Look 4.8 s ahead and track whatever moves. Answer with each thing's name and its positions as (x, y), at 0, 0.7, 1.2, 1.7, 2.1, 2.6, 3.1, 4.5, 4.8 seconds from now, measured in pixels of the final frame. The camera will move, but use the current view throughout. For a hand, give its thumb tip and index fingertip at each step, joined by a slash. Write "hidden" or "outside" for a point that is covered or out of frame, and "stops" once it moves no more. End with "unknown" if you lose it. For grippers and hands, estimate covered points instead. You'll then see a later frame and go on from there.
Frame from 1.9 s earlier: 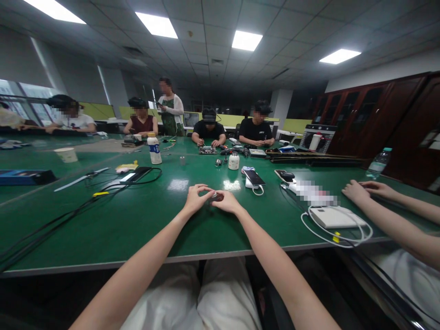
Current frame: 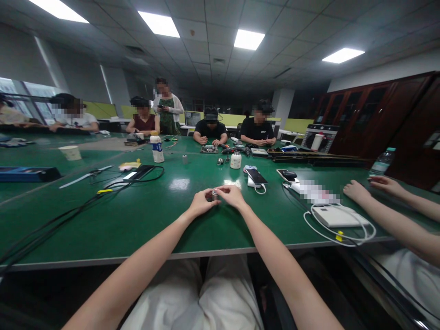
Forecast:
left hand: (221, 202)/(219, 192) (222, 200)/(220, 189) (221, 199)/(219, 189) (221, 199)/(219, 190) (222, 199)/(219, 191) (221, 199)/(218, 190) (220, 199)/(218, 189) (212, 183)/(211, 183) (207, 191)/(205, 191)
right hand: (216, 190)/(214, 190) (229, 198)/(229, 197) (228, 192)/(227, 193) (216, 187)/(216, 189) (215, 188)/(214, 187) (229, 198)/(230, 195) (220, 185)/(218, 185) (212, 197)/(217, 190) (212, 199)/(216, 190)

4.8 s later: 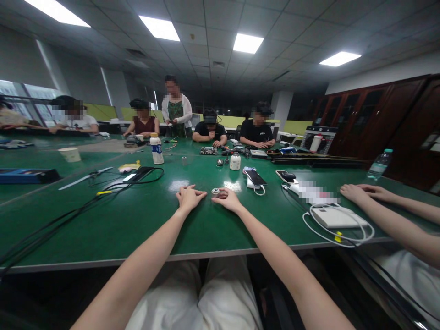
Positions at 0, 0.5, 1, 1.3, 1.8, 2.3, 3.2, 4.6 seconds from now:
left hand: (207, 192)/(205, 192) (216, 190)/(218, 189) (216, 190)/(216, 191) (213, 185)/(213, 185) (209, 187)/(210, 186) (216, 189)/(218, 189) (215, 187)/(214, 179) (219, 202)/(217, 189)
right hand: (212, 200)/(216, 192) (212, 200)/(216, 194) (212, 201)/(217, 195) (212, 201)/(217, 195) (211, 201)/(218, 195) (212, 201)/(217, 196) (212, 201)/(217, 195) (222, 194)/(213, 190)

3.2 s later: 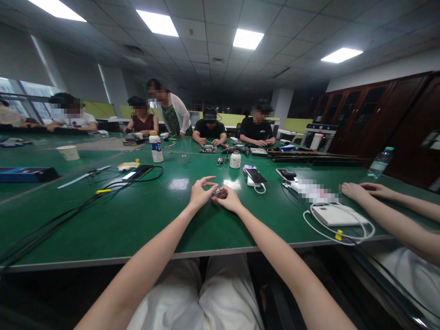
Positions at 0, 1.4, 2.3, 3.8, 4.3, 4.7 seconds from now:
left hand: (216, 185)/(214, 177) (219, 200)/(217, 187) stops
right hand: (212, 199)/(217, 194) (222, 192)/(214, 188) (227, 202)/(230, 197) (214, 188)/(218, 183) (228, 203)/(231, 197) (219, 185)/(226, 187)

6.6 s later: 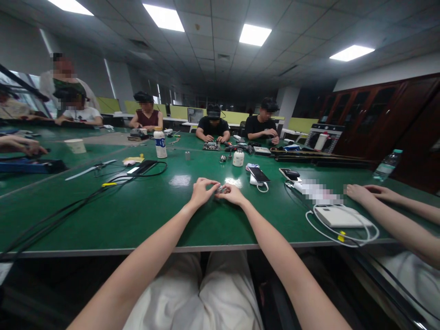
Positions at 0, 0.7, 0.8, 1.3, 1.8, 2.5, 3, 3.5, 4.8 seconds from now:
left hand: (218, 185)/(220, 185) (218, 184)/(220, 183) (220, 184)/(220, 183) (210, 190)/(208, 189) (218, 184)/(219, 183) (217, 182)/(216, 179) (222, 196)/(220, 189) stops
right hand: (214, 198)/(219, 192) (214, 197)/(219, 192) (214, 197)/(219, 192) (214, 196)/(219, 192) (215, 196)/(219, 192) (224, 187)/(220, 183) (224, 178)/(221, 183) (226, 192)/(227, 191) (219, 186)/(218, 184)

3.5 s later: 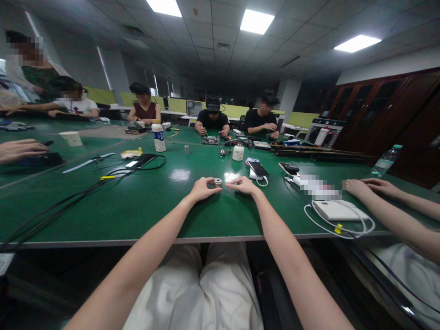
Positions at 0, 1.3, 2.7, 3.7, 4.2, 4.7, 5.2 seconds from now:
right hand: (226, 186)/(227, 185) (218, 179)/(217, 177) (226, 190)/(225, 184) (219, 178)/(217, 176) (223, 170)/(225, 164) (222, 170)/(221, 167) (228, 165)/(222, 166)

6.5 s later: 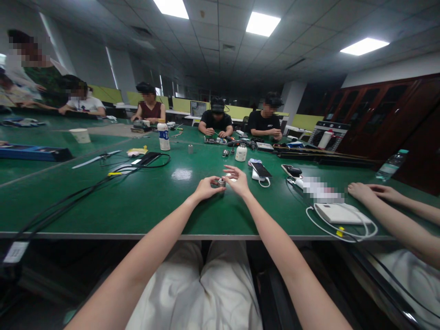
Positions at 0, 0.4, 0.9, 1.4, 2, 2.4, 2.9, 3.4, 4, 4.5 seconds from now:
left hand: (225, 189)/(222, 181) (225, 189)/(222, 181) (225, 189)/(222, 181) (225, 189)/(222, 181) (225, 190)/(222, 181) (223, 188)/(221, 180) (224, 189)/(221, 181) (225, 190)/(223, 182) (223, 180)/(223, 179) (216, 175)/(216, 174)
right hand: (222, 177)/(225, 166) (222, 179)/(225, 167) (222, 178)/(223, 169) (222, 178)/(221, 173) (222, 177)/(222, 172) (230, 191)/(227, 184) (227, 182)/(227, 174) (222, 178)/(220, 172) (221, 190)/(219, 182) (218, 190)/(219, 181)

